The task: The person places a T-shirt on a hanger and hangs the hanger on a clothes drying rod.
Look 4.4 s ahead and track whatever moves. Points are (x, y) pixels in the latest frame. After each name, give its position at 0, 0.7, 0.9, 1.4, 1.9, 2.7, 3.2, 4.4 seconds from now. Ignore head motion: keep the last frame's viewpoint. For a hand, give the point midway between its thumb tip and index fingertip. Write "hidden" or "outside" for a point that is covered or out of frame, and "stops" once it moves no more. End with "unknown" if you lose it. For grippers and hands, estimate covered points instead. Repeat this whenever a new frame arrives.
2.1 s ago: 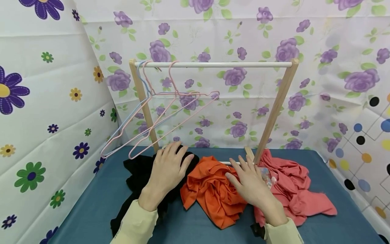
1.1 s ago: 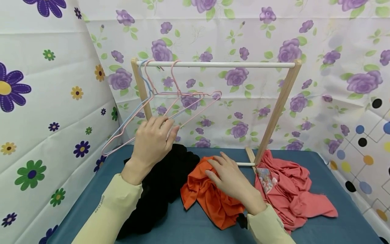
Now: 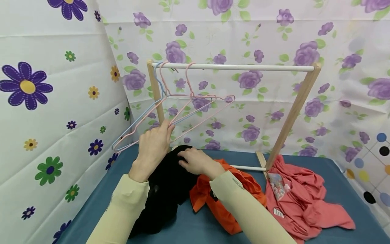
pink wire hanger: (188, 110) (185, 106) (180, 107) (166, 118) (157, 129) (153, 135) (154, 139) (169, 149)
black T-shirt: (168, 186) (168, 186) (168, 186) (168, 186) (166, 185) (167, 187) (170, 186) (188, 187)
left hand: (169, 130) (164, 128) (158, 132) (144, 151) (130, 161) (124, 161) (123, 164) (136, 165)
right hand: (176, 157) (171, 153) (168, 153) (165, 156) (164, 157) (175, 151) (191, 143) (235, 142)

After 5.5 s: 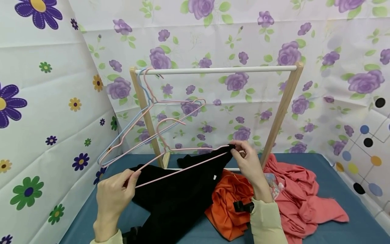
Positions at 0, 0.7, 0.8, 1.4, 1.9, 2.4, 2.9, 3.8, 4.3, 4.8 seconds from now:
pink wire hanger: (174, 160) (171, 160) (170, 160) (170, 161) (174, 162) (177, 162) (183, 161) (195, 162) stops
black T-shirt: (179, 197) (181, 197) (181, 197) (183, 199) (182, 200) (182, 201) (183, 201) (185, 200) stops
right hand: (228, 146) (228, 149) (228, 148) (224, 153) (217, 158) (215, 153) (213, 153) (211, 152) stops

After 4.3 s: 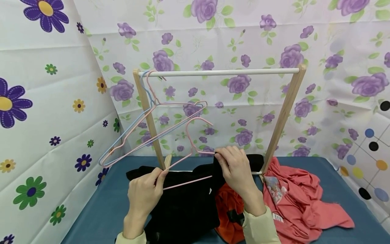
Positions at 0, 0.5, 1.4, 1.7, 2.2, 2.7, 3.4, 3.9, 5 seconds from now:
pink wire hanger: (199, 164) (200, 164) (203, 164) (204, 165) (207, 165) (210, 165) (214, 167) (217, 165) (228, 160)
black T-shirt: (187, 202) (188, 202) (190, 201) (190, 201) (191, 202) (192, 202) (194, 201) (188, 180) (190, 189)
left hand: (163, 177) (164, 177) (168, 177) (170, 178) (175, 178) (177, 179) (183, 173) (209, 201) (182, 204)
right hand: (212, 153) (211, 154) (209, 155) (209, 155) (208, 155) (206, 156) (207, 161) (211, 158) (230, 152)

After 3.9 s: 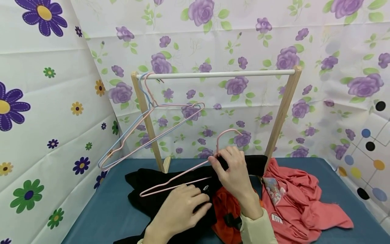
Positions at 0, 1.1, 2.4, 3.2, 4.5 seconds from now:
pink wire hanger: (215, 166) (226, 161) (225, 162) (214, 166) (186, 167)
black T-shirt: (186, 181) (188, 190) (183, 188) (184, 189) (178, 191)
left hand: (207, 202) (180, 206) (162, 181) (173, 176) (165, 170)
right hand: (209, 159) (228, 152) (225, 154) (209, 160) (202, 161)

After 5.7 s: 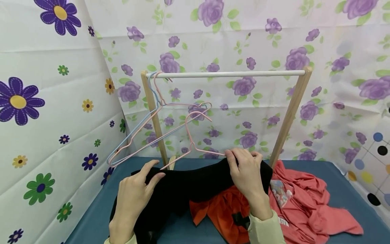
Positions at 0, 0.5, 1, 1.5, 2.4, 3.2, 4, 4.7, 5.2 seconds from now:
pink wire hanger: (194, 159) (197, 158) (196, 157) (189, 150) (189, 142) (181, 112) (184, 115) (181, 116) (180, 116)
black T-shirt: (182, 188) (182, 187) (184, 186) (187, 181) (190, 175) (187, 153) (188, 155) (187, 157) (181, 161)
left hand: (161, 167) (159, 175) (155, 179) (146, 178) (149, 171) (146, 136) (152, 140) (151, 141) (139, 132)
right hand: (224, 154) (225, 153) (233, 151) (279, 136) (271, 142) stops

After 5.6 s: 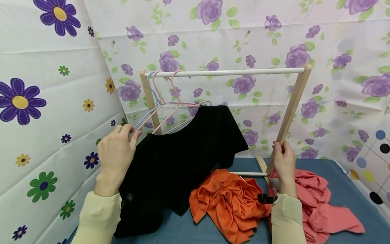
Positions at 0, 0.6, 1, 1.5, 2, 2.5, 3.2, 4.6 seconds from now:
pink wire hanger: (161, 114) (162, 114) (162, 113) (158, 111) (153, 109) (141, 119) (130, 129) (92, 132)
left hand: (136, 132) (136, 136) (134, 139) (129, 135) (123, 140) (116, 153) (104, 159) (68, 174)
right hand: (271, 140) (271, 140) (271, 140) (271, 140) (272, 140) (272, 141) (272, 153) (269, 168)

